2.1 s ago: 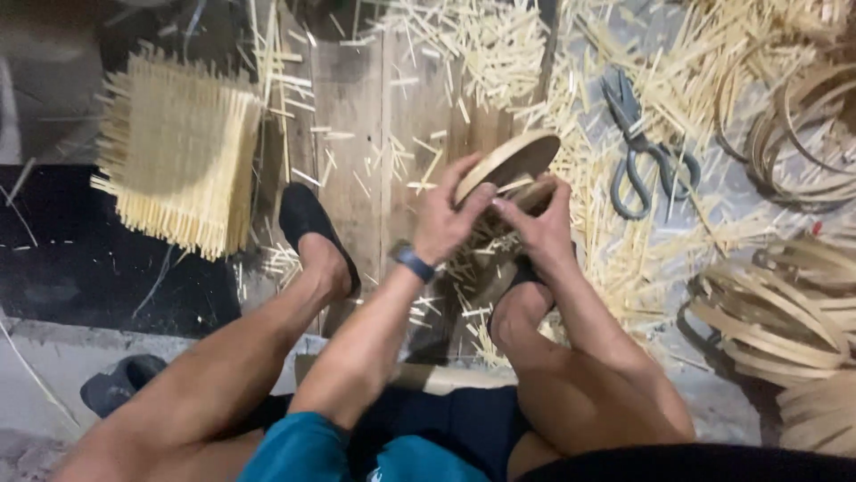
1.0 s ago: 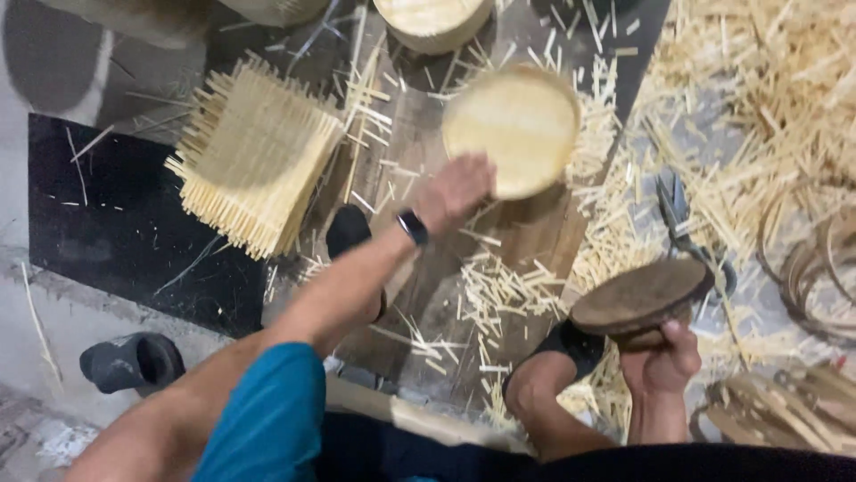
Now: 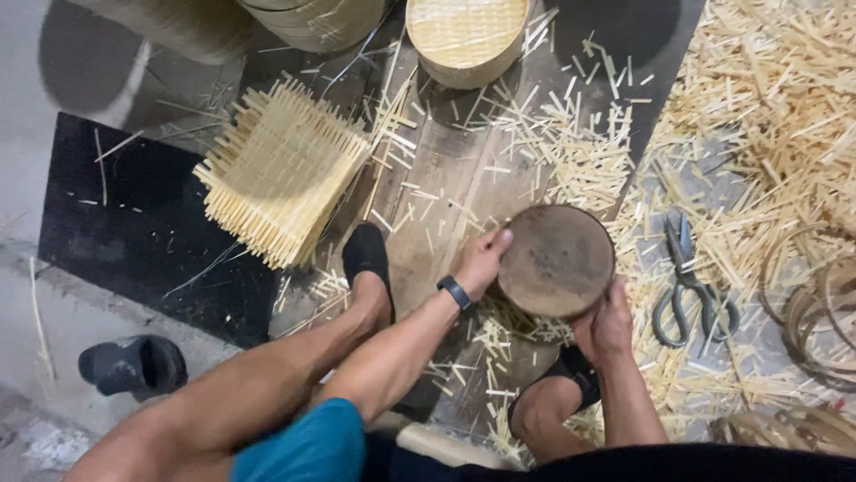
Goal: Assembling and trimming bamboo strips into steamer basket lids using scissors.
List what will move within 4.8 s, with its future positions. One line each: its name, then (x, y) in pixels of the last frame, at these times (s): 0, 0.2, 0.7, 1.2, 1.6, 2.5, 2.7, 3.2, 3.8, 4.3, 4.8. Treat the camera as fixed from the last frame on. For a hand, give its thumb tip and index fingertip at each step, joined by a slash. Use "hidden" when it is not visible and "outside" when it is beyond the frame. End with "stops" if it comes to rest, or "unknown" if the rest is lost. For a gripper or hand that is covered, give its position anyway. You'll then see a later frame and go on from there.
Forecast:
round wooden mold: (555, 261) (536, 260) (541, 257) hidden hidden hidden hidden hidden hidden hidden hidden
woven bamboo mat: (284, 167) (284, 167) (289, 157) (536, 261) (530, 255) (559, 276) stops
thin bamboo hoop: hidden hidden hidden hidden hidden (619, 326) (614, 317) (570, 281) (545, 256) (546, 266) (551, 264)
left hand: (511, 235)/(511, 232) (462, 222)/(459, 198) (255, 160)/(250, 140) (502, 314)/(513, 286) (484, 247)/(476, 238) (574, 209)/(577, 238) (557, 219)/(553, 251) (530, 199)/(527, 227) (493, 235)/(491, 227) (495, 241)/(491, 232) (499, 241)/(493, 233)
right hand: (613, 272)/(584, 251) (579, 284)/(562, 287) (589, 308)/(574, 306) (575, 284)/(582, 277) (599, 286)/(613, 277) (678, 421)/(689, 377) (747, 277)/(699, 288) (654, 267)/(642, 264) (601, 272)/(611, 268) (601, 281)/(610, 277) (604, 283)/(611, 279)

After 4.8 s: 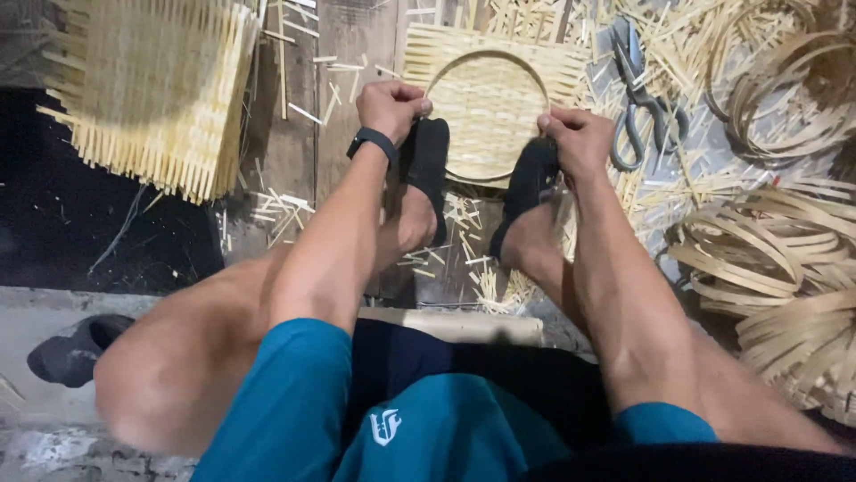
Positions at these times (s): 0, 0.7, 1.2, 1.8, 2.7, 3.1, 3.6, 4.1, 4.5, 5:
round wooden mold: hidden hidden hidden hidden (501, 100) (489, 116) (497, 119) (489, 126) (481, 116) (491, 120)
woven bamboo mat: (490, 107) (513, 71) (493, 117) (518, 80) (569, 46) (542, 143) (541, 156) (516, 166) (525, 54) (486, 59)
thin bamboo hoop: (486, 115) (500, 93) (485, 135) (499, 83) (501, 100) (489, 120) (497, 122) (489, 126) (480, 117) (491, 120)
large metal scissors: (637, 95) (637, 95) (637, 95) (637, 95) (622, 138) (570, 135) (564, 110) (570, 120) stops
left hand: (426, 106)/(418, 99) (496, 44)/(499, 32) (494, 61)/(482, 76) (507, 43)/(500, 9) (503, 146)/(521, 65) (517, 152)/(494, 70) (498, 161)/(509, 78) (481, 166)/(519, 89) (495, 164)/(516, 86) (496, 162)/(487, 77)
right hand: (542, 120)/(548, 114) (444, 163)/(458, 103) (516, 58)/(517, 63) (736, 62)/(741, 75) (597, 183)/(600, 172) (562, 158)/(597, 150) (572, 131)/(598, 119) (585, 138)/(600, 141) (561, 138)/(594, 136) (569, 138)/(605, 133)

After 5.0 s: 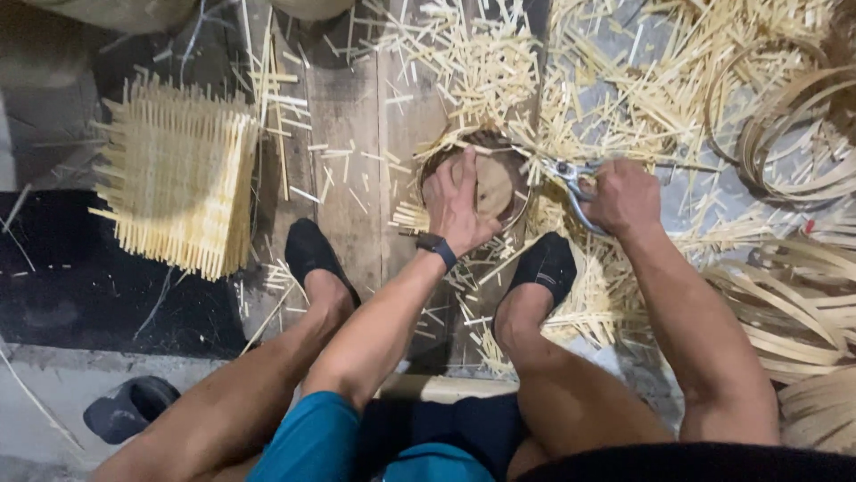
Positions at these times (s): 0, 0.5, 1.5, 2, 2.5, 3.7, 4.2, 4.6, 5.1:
round wooden mold: (477, 185) (484, 199) (476, 192) (477, 190) (482, 199) (502, 197) (495, 200) (494, 195) (491, 166)
woven bamboo mat: (448, 145) (429, 176) (468, 137) (509, 144) (522, 188) hidden hidden hidden hidden
thin bamboo hoop: (477, 185) (484, 199) (476, 192) (477, 190) (482, 197) (504, 194) (495, 200) (494, 197) (491, 169)
large metal scissors: (562, 170) (540, 167) (554, 171) (556, 169) (548, 170) (631, 147) stops
left hand: (489, 221)/(468, 147) (477, 236)/(498, 157) (463, 241)/(502, 176) (495, 230)/(486, 154) (462, 237)/(510, 182) (506, 149)/(498, 141) (486, 147)/(479, 140) (447, 190)/(448, 190) (458, 195)/(466, 199)
right hand: (567, 190)/(607, 181) (559, 185)/(592, 174) (579, 182)/(602, 175) (561, 191)/(601, 170) (559, 186)/(590, 162) (539, 198)/(543, 200) (534, 193)/(542, 199) (535, 206)/(533, 215) (514, 201)/(510, 207)

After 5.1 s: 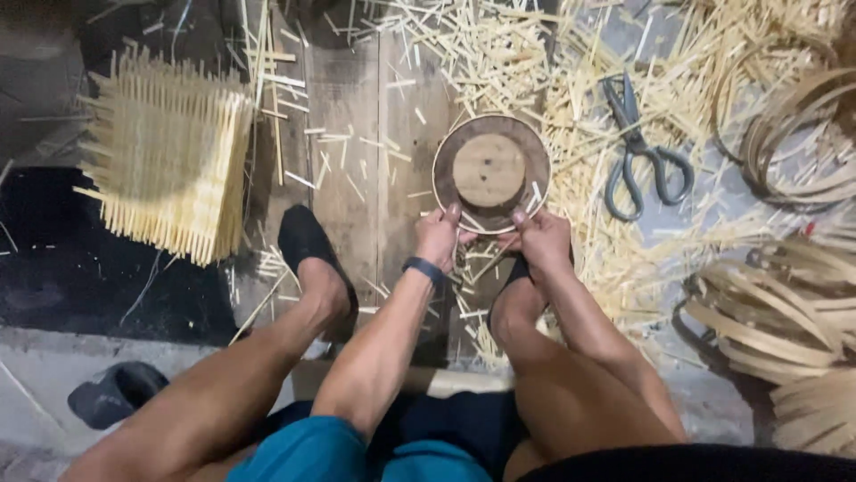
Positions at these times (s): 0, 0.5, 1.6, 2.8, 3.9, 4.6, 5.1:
round wooden mold: (491, 171) (514, 192) (591, 224) (465, 171) hidden hidden hidden
woven bamboo mat: hidden (496, 180) (407, 17) outside stops
woven bamboo mat: (166, 154) (166, 154) (166, 154) (166, 154) (470, 171) (473, 179) (473, 179)
thin bamboo hoop: hidden hidden hidden hidden hidden (832, 142) outside
left hand: (457, 199)/(465, 203) (493, 202)/(489, 173) (396, 102)/(407, 82) (392, 163)/(373, 142) (422, 191)/(397, 157) (379, 167)/(354, 155) (584, 194)/(589, 169)
right hand: (513, 206)/(509, 212) (492, 213)/(540, 171) (632, 230)/(613, 199) (508, 198)/(511, 184) (517, 188)/(524, 183) (757, 177)/(805, 159) outside

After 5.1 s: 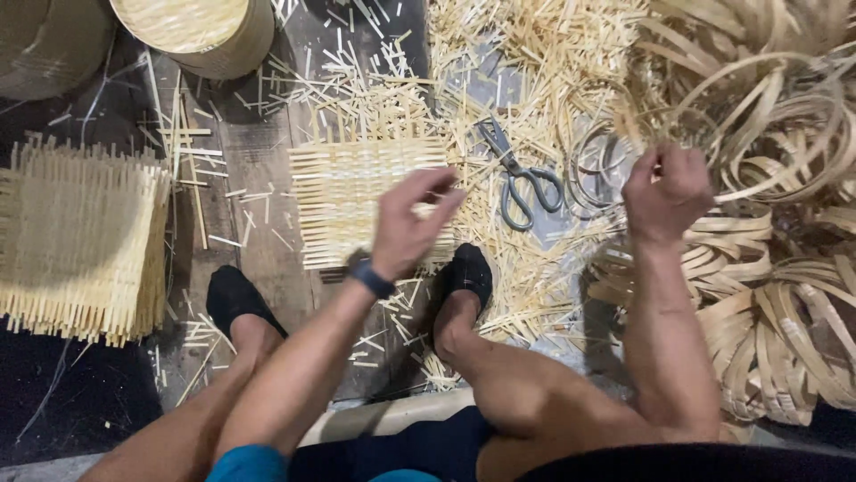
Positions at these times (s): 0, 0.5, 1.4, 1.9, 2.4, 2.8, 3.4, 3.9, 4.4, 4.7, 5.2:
woven bamboo mat: (368, 201) (368, 201) (368, 201) (368, 201) (368, 201) (368, 201) (368, 201) (357, 214) (390, 219) (349, 211) (370, 204)
thin bamboo hoop: (742, 127) (478, 205) (412, 201) (389, 232) (367, 199) (371, 198) (381, 195) (377, 217) (386, 221) (365, 213) (379, 203)
left hand: (458, 196)/(458, 176) (457, 204)/(482, 194) (302, 165)/(335, 171) (328, 166)/(329, 189) (309, 194)/(302, 190) (315, 195)/(309, 192) (329, 201)/(322, 197) (344, 177)/(331, 166) (362, 162)/(369, 160) (346, 149)/(354, 150) (367, 149)/(364, 155)
right hand: (655, 150)/(654, 155) (449, 259)/(474, 225) (492, 153)/(461, 165) (447, 168)/(450, 202) (416, 183)/(424, 179) (421, 185)/(428, 181) (430, 185)/(436, 181) (377, 237)/(394, 174) (383, 223)/(383, 190) (374, 154)/(370, 149) (397, 143)/(407, 154)

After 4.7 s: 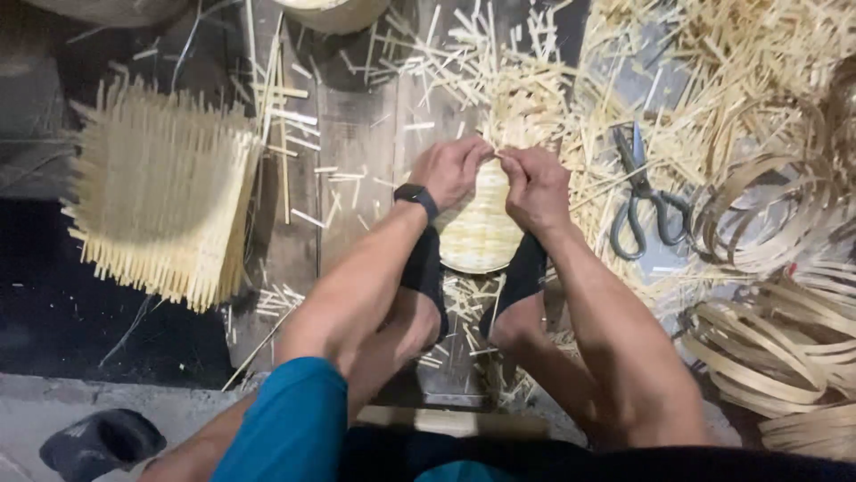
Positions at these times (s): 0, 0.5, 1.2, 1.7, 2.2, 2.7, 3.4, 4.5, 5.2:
round wooden mold: hidden hidden hidden hidden (492, 205) (503, 210) (495, 196) (507, 213) (502, 211)
woven bamboo mat: (481, 221) (509, 228) (482, 243) (592, 316) (585, 202) (578, 189) (576, 265) (515, 188) (517, 258)
thin bamboo hoop: (481, 214) (494, 201) (482, 214) (519, 202) (491, 208) (503, 211) (495, 199) (507, 213) (502, 212)
large metal scissors: (641, 187) (641, 187) (641, 187) (641, 187) (630, 201) (669, 246) (565, 208) (588, 203) (571, 203)
left hand: (482, 137)/(487, 138) (498, 137)/(488, 141) (431, 169)/(429, 181) (519, 172)/(507, 139) (476, 235)/(463, 199) (508, 252)/(538, 187) (516, 235)/(507, 168) (534, 234)/(511, 172) (533, 240)/(520, 183)
right hand: (511, 150)/(508, 143) (541, 142)/(543, 154) (437, 159)/(475, 159) (755, 264)/(776, 252) (623, 245)/(644, 235) (635, 283)/(634, 286) (565, 231)/(601, 216) (580, 229)/(632, 213) (590, 220)/(612, 219)

